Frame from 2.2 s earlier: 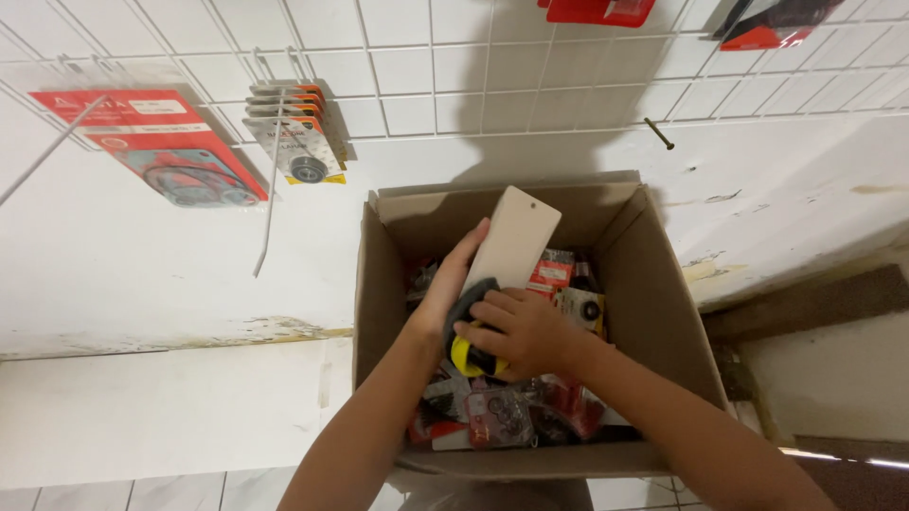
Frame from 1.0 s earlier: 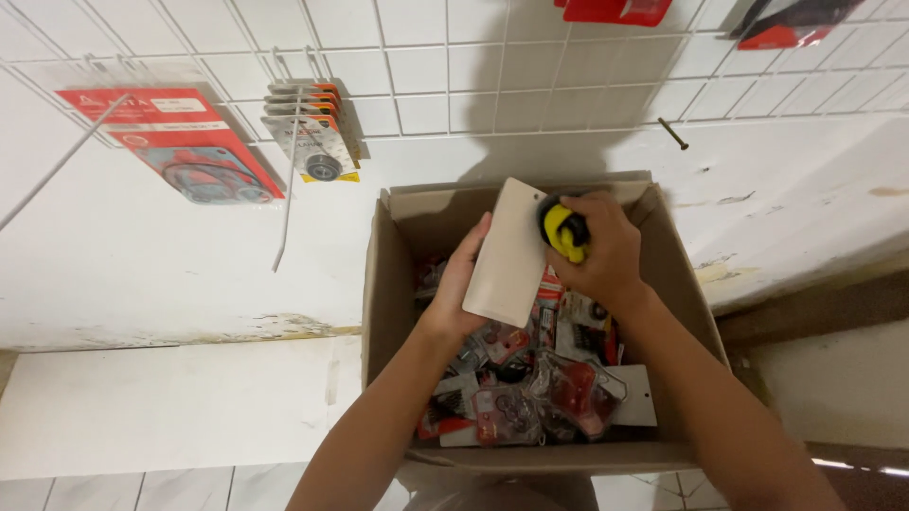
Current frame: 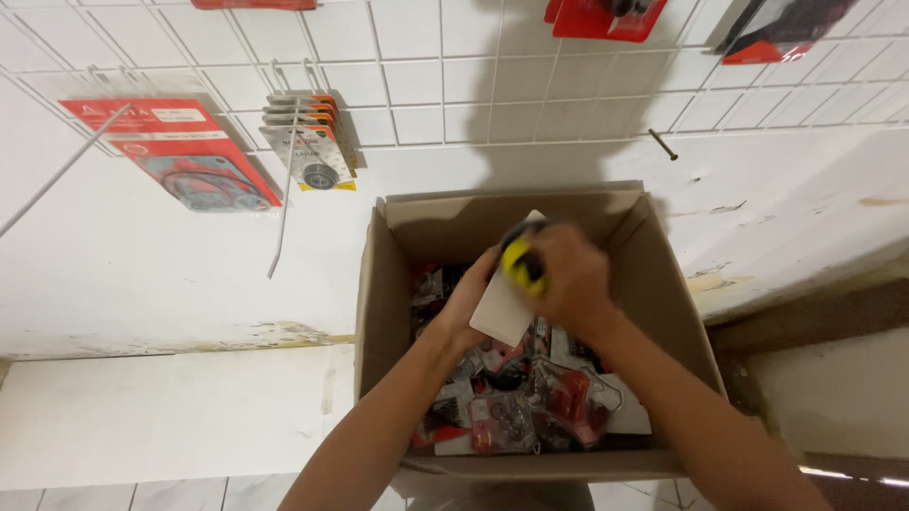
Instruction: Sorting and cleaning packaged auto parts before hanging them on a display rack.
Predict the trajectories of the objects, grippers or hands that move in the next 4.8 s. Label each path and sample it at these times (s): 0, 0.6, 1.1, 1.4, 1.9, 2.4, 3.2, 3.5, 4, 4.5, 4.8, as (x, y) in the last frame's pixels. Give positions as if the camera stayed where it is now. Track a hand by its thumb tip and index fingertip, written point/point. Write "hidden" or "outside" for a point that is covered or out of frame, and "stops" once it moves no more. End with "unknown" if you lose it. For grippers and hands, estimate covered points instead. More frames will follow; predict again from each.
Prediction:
blister-packed auto part with white card back: (511, 284) (514, 268) (512, 268) (519, 283) (514, 285) (525, 291) (507, 264) (513, 280) (514, 268) (502, 264) (509, 257)
yellow and dark gray cleaning cloth: (524, 260) (480, 338) (483, 336) (546, 236) (528, 251) (546, 241) (484, 335) (534, 268) (522, 283) (515, 304) (570, 237)
left hand: (503, 247)/(525, 263) (491, 236)/(514, 254) (492, 236)/(514, 252) (514, 244)/(530, 263) (500, 232)/(527, 254) (518, 242)/(539, 270) (487, 233)/(512, 253) (506, 241)/(530, 263) (493, 233)/(522, 249) (470, 230)/(505, 238) (464, 222)/(505, 236)
right hand: (513, 274)/(527, 242) (480, 355)/(473, 328) (475, 357)/(466, 316) (531, 253)/(553, 214) (514, 264)/(530, 226) (531, 259)/(548, 214) (484, 359)/(470, 318) (524, 286)/(535, 248) (513, 320)/(522, 267) (504, 337)/(510, 293) (554, 237)/(582, 207)

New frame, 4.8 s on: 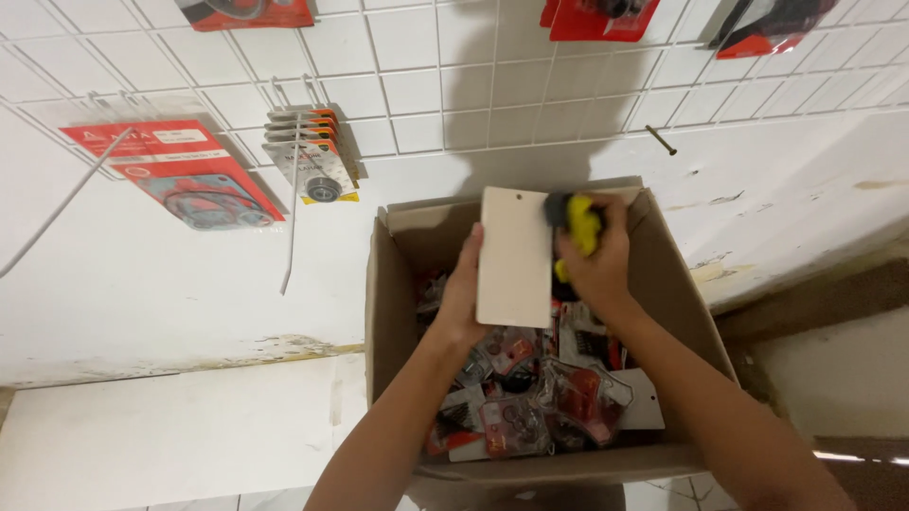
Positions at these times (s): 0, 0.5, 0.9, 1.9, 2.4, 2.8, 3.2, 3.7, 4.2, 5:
blister-packed auto part with white card back: (514, 257) (525, 260) (518, 296) (507, 295) (508, 268) (511, 272) (516, 279) (524, 285) (495, 268) (513, 290)
yellow and dark gray cleaning cloth: (574, 234) (571, 244) (545, 251) (524, 267) (545, 244) (554, 244) (547, 242) (556, 237) (531, 248) (519, 262)
left hand: (469, 224)/(509, 237) (525, 237)/(491, 219) (510, 240)/(554, 274) (493, 246)/(526, 250) (493, 212)/(492, 217) (498, 210)/(500, 223) (492, 232)/(494, 234) (502, 244)/(505, 243) (457, 226)/(477, 223) (488, 231)/(496, 247)
right hand: (557, 236)/(584, 205) (534, 253)/(566, 225) (532, 268)/(543, 223) (514, 271)/(524, 242) (541, 247)/(544, 228) (542, 257)/(542, 233) (540, 249)/(544, 227) (550, 242)/(554, 219) (528, 254)/(530, 238) (517, 268)/(518, 240)

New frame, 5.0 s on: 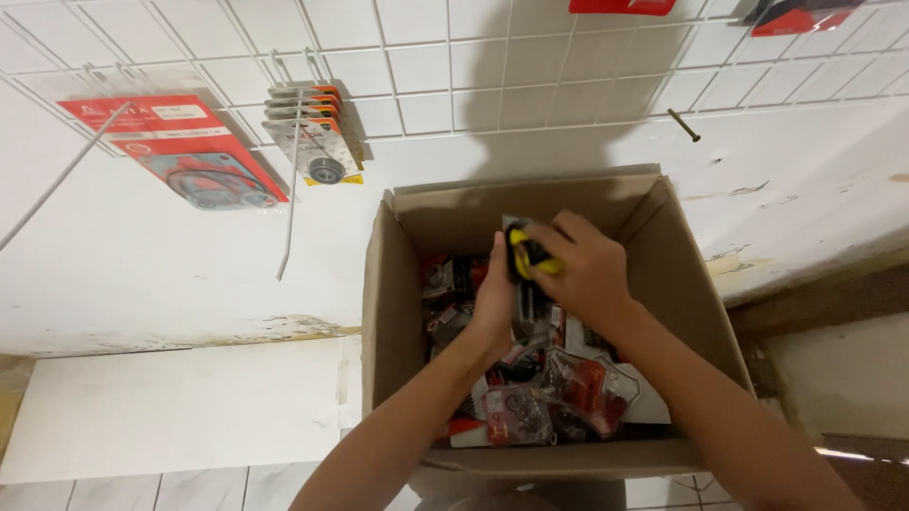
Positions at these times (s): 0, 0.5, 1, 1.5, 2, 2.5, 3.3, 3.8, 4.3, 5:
blister-packed auto part with white card back: (523, 281) (517, 276) (540, 285) (550, 288) (543, 293) (539, 292) (528, 281) (516, 274) (517, 279) (527, 277)
yellow and dark gray cleaning cloth: (530, 253) (521, 269) (553, 247) (578, 231) (554, 251) (546, 262) (567, 249) (532, 256) (547, 243) (506, 300)
left hand: (498, 220)/(506, 236) (478, 218)/(519, 228) (492, 234)/(536, 258) (525, 234)/(546, 261) (513, 242)/(524, 240) (507, 248)/(517, 243) (513, 239)/(525, 257) (494, 250)/(513, 259) (501, 251)/(517, 260) (507, 255)/(521, 261)
right hand: (528, 259)/(530, 229) (512, 273)/(519, 249) (539, 244)/(546, 228) (573, 220)/(575, 210) (548, 251)/(555, 235) (536, 267)/(541, 248) (557, 227)/(565, 225) (521, 275)/(534, 240) (535, 261)/(546, 224) (497, 329)/(498, 283)

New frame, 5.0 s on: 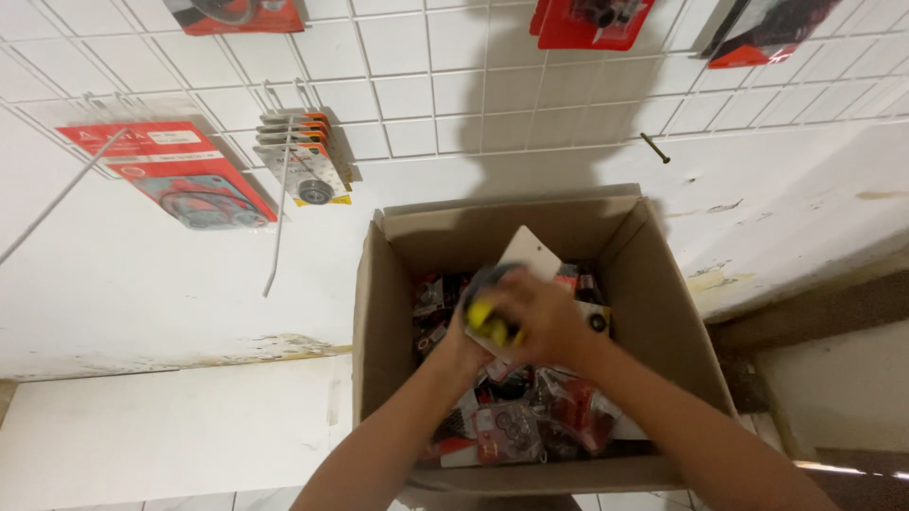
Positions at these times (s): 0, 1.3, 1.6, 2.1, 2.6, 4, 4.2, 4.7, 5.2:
blister-packed auto part with white card back: (511, 291) (506, 300) (504, 296) (506, 291) (505, 288) (487, 284) (494, 289) (497, 291) (501, 291)
yellow and dark gray cleaning cloth: (490, 312) (527, 256) (472, 351) (477, 337) (493, 353) (567, 288) (543, 263) (516, 236) (514, 250)
right hand: (481, 341)/(482, 297) (518, 270)/(523, 231) (471, 374)/(456, 341) (476, 361)/(460, 326) (501, 376)/(479, 336) (559, 268)/(540, 253) (531, 261)/(532, 214) (514, 260)/(516, 252) (510, 264)/(503, 251)

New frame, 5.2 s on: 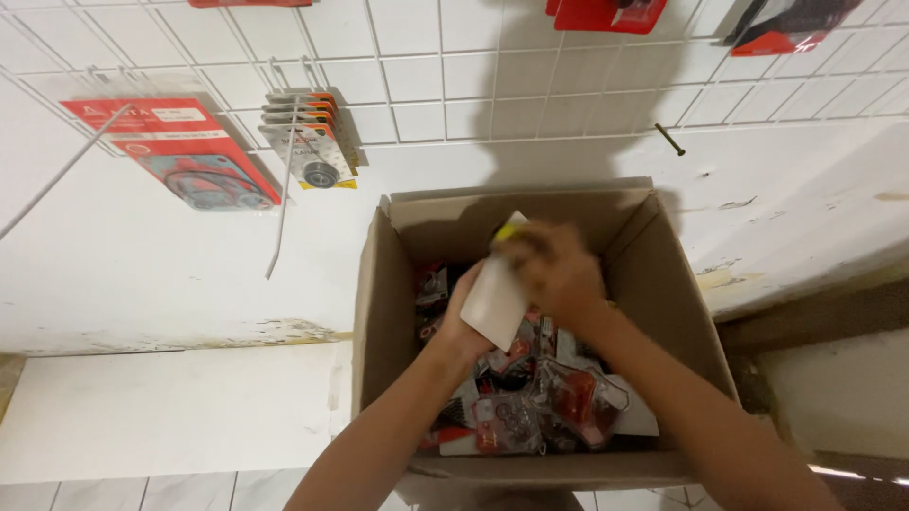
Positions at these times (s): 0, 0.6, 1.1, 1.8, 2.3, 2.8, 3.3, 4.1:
blister-packed auto part with white card back: (503, 285) (504, 288) (505, 292) (515, 259) (527, 277) (502, 288) (498, 287) (509, 274)
yellow and dark gray cleaning cloth: (517, 244) (530, 241) (533, 236) (540, 246) (587, 207) (498, 260) (497, 258) (505, 264)
left hand: (501, 271)/(503, 263) (502, 273)/(507, 266) (510, 271)/(517, 266) (513, 264)/(508, 246) (512, 264)/(533, 267) (459, 233)/(500, 253) (468, 233)/(486, 251) (489, 217)/(510, 236)
right hand: (512, 259)/(505, 246) (521, 253)/(525, 239) (518, 257)/(522, 232) (508, 243)/(534, 210) (564, 208)/(595, 179) (504, 274)/(482, 249) (517, 270)/(496, 250) (509, 279)/(486, 245)

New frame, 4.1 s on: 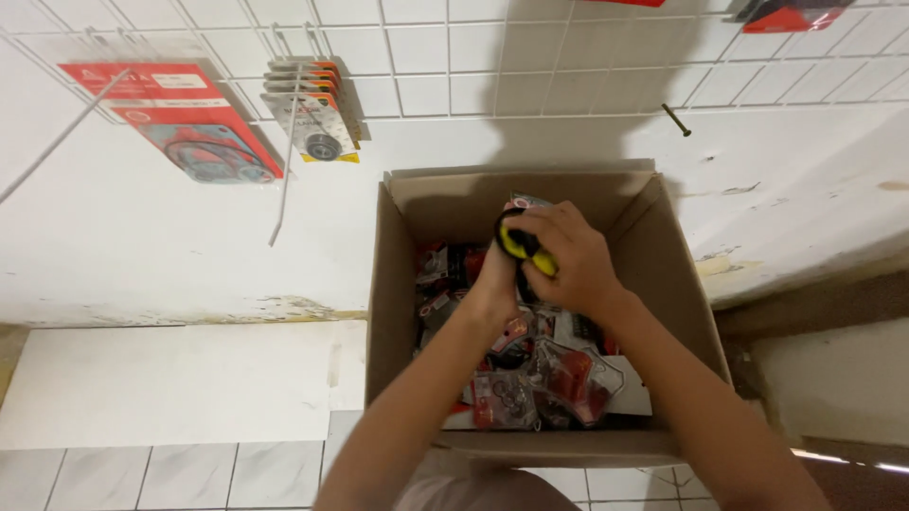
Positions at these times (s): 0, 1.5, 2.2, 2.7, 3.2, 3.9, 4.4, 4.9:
blister-packed auto part with white card back: (525, 253) (534, 258) (533, 213) (545, 226) (543, 226) (524, 214) (492, 188) (508, 195)
yellow and dark gray cleaning cloth: (524, 241) (552, 222) (559, 239) (573, 226) (583, 214) (519, 269) (526, 249) (564, 231)
left hand: (510, 192)/(528, 215) (513, 209)/(528, 233) (516, 152)/(539, 184) (533, 164)/(567, 193) (516, 175)/(554, 200) (487, 157)/(539, 176) (441, 156)/(513, 153) (457, 145)/(529, 150)
right hand: (527, 256)/(506, 220) (562, 236)/(546, 221) (547, 236)/(543, 205) (562, 228)/(570, 190) (574, 215)/(582, 181) (504, 278)/(506, 257) (509, 270)/(511, 242) (556, 233)/(560, 207)

